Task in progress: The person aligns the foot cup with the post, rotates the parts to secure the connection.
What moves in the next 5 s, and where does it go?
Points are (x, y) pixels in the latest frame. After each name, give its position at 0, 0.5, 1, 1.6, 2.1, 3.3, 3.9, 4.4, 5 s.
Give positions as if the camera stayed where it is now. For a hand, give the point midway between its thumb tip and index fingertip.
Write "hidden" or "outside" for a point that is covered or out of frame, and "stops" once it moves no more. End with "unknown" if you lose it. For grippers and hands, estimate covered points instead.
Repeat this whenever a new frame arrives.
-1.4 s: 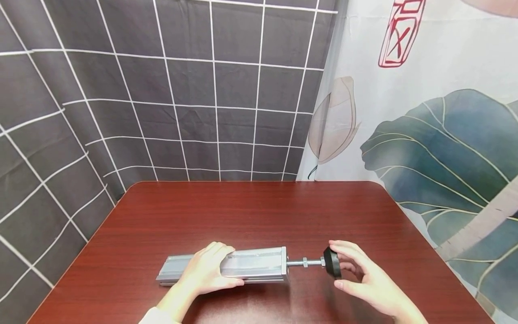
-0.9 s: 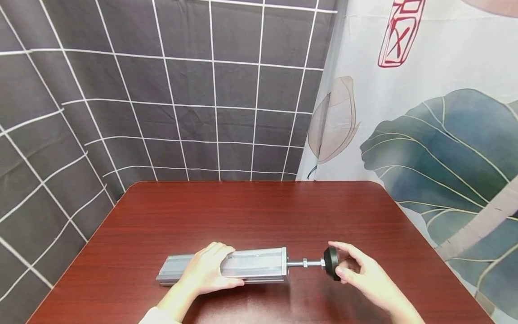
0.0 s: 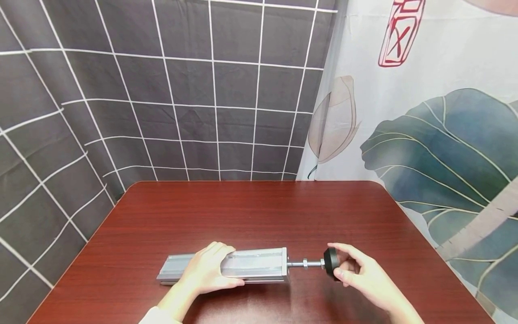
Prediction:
black foot cup with threaded bolt: (325, 264) (324, 264) (325, 267) (323, 266) (321, 258) stops
left hand: (242, 269) (242, 270) (243, 272) (243, 270) (241, 263) stops
right hand: (336, 262) (340, 267) (337, 264) (333, 261) (331, 252) (335, 258) (334, 253) (340, 257) (332, 253)

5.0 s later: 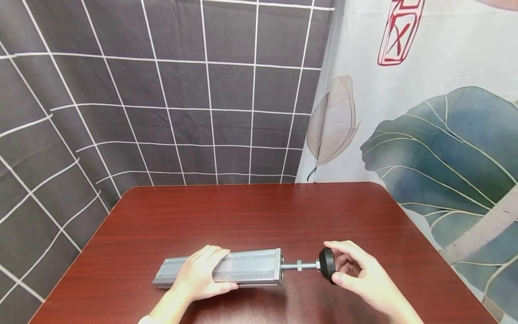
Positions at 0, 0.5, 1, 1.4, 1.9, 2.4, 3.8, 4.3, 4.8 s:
right hand: (333, 262) (337, 265) (335, 265) (334, 263) (339, 271) (337, 263) (335, 266) (340, 268) (339, 277)

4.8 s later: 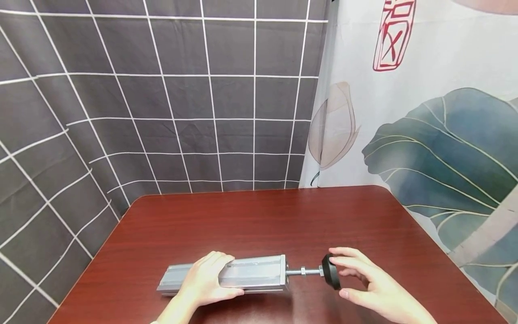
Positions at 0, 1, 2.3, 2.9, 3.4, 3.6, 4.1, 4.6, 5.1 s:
right hand: (341, 277) (340, 276) (336, 273) (336, 266) (339, 273) (337, 273) (338, 268) (341, 275) (338, 269)

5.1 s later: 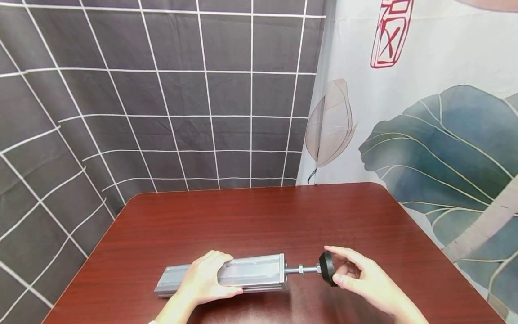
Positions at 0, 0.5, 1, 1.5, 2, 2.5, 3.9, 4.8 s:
right hand: (335, 266) (336, 270) (336, 267) (338, 267) (329, 268) (329, 264) (326, 258) (331, 267)

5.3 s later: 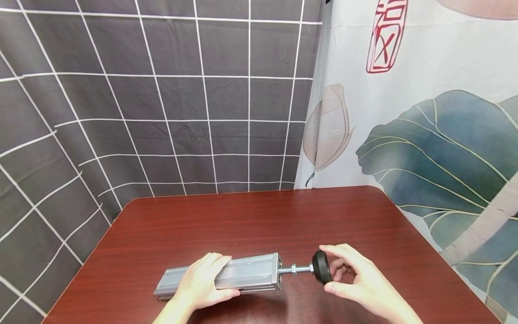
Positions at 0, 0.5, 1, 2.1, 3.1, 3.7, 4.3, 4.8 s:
black foot cup with threaded bolt: (314, 268) (314, 269) (316, 274) (317, 278) (317, 271) (318, 274) (315, 269) (314, 273)
right hand: (327, 269) (332, 270) (330, 274) (333, 274) (331, 271) (336, 278) (331, 267) (330, 278)

